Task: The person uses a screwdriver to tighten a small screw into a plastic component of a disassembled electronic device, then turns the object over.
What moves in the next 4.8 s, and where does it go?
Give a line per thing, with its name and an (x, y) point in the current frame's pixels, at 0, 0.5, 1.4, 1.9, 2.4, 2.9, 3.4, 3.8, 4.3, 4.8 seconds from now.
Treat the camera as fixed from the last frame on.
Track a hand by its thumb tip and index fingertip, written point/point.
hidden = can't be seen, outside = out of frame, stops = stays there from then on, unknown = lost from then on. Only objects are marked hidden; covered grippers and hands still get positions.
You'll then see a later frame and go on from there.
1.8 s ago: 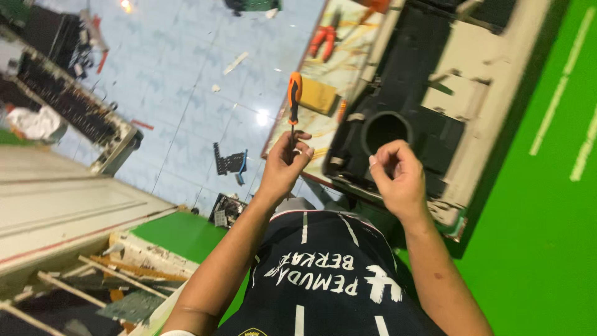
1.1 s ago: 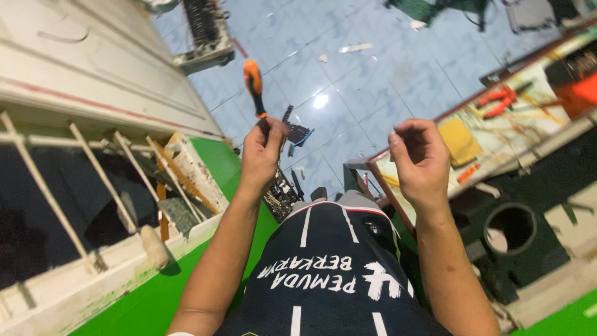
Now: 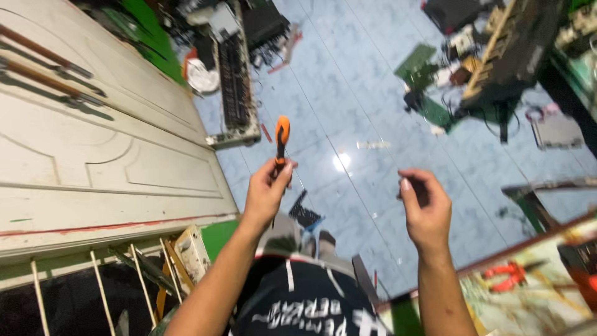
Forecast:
orange and black screwdriver: (280, 157) (354, 81) outside outside outside outside (583, 266) (581, 269) (584, 272) outside
left hand: (289, 169)/(295, 168) (360, 101)/(358, 105) (586, 117)/(566, 116) outside outside outside (591, 246)/(573, 246) (590, 252)/(573, 251) (593, 252)/(576, 252) outside/(595, 255)
right hand: (402, 182)/(401, 174) (443, 134)/(438, 145) outside outside outside outside (566, 253)/(558, 251) (557, 251)/(552, 250) (563, 252)/(557, 250) (572, 254)/(566, 254)

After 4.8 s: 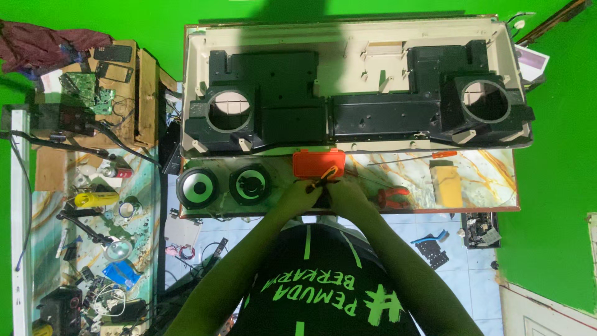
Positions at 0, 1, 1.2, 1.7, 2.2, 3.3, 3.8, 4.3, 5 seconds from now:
orange and black screwdriver: (323, 179) (324, 195) (328, 199) (386, 225) (510, 274) outside outside outside outside
small metal screw: hidden hidden hidden hidden hidden hidden hidden (594, 149) (583, 102)
left hand: (320, 190)/(318, 191) (317, 190)/(318, 187) (323, 190)/(324, 189) (377, 210)/(372, 215) (484, 254)/(474, 254) (596, 187)/(587, 184) (571, 145)/(567, 148) (587, 147)/(585, 146) (581, 103)/(575, 98)
right hand: (330, 196)/(331, 196) (325, 197)/(323, 199) (323, 201)/(320, 199) (383, 227)/(382, 220) (496, 278)/(500, 270) (584, 205)/(585, 200) outside outside outside

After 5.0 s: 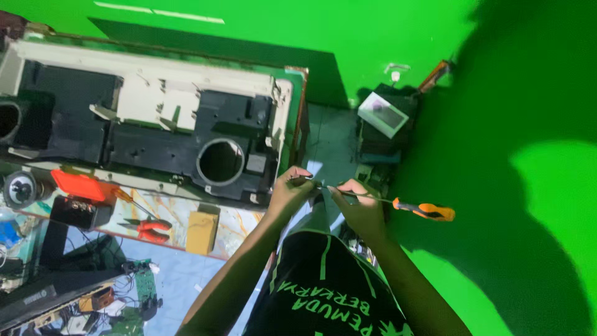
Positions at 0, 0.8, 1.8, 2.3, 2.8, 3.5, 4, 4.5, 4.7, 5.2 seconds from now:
orange and black screwdriver: (401, 205) (383, 130) (337, 53) (311, 47) (288, 22) (254, 49) (242, 54) (239, 60) (244, 59) (245, 59)
small metal screw: (315, 181) (302, 129) (263, 100) (253, 100) (242, 87) hidden hidden hidden hidden hidden
left hand: (312, 181)/(311, 175) (292, 132)/(296, 129) (256, 106)/(260, 100) (249, 108)/(251, 99) (235, 98)/(232, 93) (230, 80)/(225, 77) (233, 60)/(225, 53) (232, 64)/(226, 58) (233, 63)/(227, 58) (236, 65)/(232, 61)
right hand: (331, 191)/(337, 192) (313, 125)/(304, 119) (268, 90)/(265, 87) (259, 90)/(257, 89) (250, 77)/(249, 77) (249, 81)/(248, 78) (256, 84)/(255, 86) (258, 80)/(257, 82) (262, 79)/(260, 82) (257, 83)/(254, 84)

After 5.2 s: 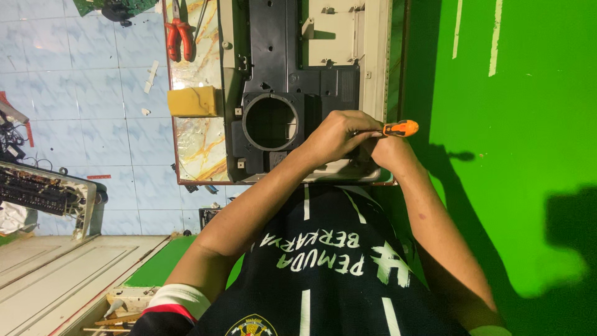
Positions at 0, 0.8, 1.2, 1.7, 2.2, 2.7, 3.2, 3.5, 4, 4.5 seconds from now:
orange and black screwdriver: (388, 130) (390, 128) (392, 133) (386, 127) (380, 126) (374, 123) (383, 130) (384, 130) (387, 128) (388, 137)
left hand: (373, 135)/(379, 128) (374, 134)/(380, 127) (373, 137)/(381, 129) (373, 134)/(379, 126) (369, 135)/(373, 126) (364, 136)/(370, 124) (365, 144)/(375, 128) (366, 144)/(376, 129) (376, 139)/(379, 117) (381, 145)/(384, 129)
right hand: (366, 137)/(366, 132) (367, 137)/(368, 133) (366, 138)/(368, 135) (363, 136)/(365, 132) (378, 139)/(375, 129) (388, 134)/(386, 105) (394, 132)/(390, 118) (399, 131)/(394, 118) (391, 134)/(394, 118) (386, 145)/(397, 125)

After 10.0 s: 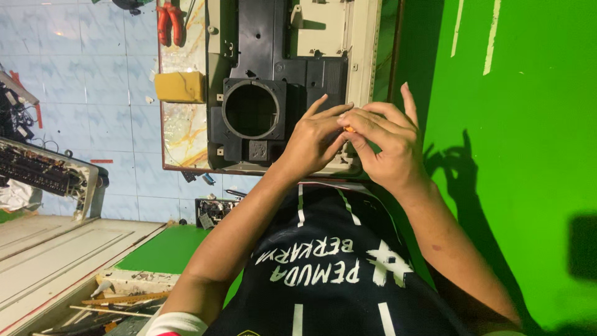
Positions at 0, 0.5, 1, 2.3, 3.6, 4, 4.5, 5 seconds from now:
orange and black screwdriver: (350, 129) (350, 132) (349, 135) (356, 133) (337, 122) (304, 103) (312, 72) (274, 115)
left hand: (348, 137)/(353, 123) (349, 138)/(351, 122) (346, 140)/(353, 126) (349, 138)/(349, 123) (337, 128)/(342, 113) (320, 112)/(321, 95) (312, 119)/(314, 116) (275, 150)/(275, 158)
right hand: (345, 134)/(341, 121) (350, 134)/(340, 121) (347, 140)/(339, 127) (352, 133)/(345, 124) (364, 129)/(368, 101) (352, 138)/(345, 131) (351, 132)/(350, 143) (327, 134)/(327, 137)

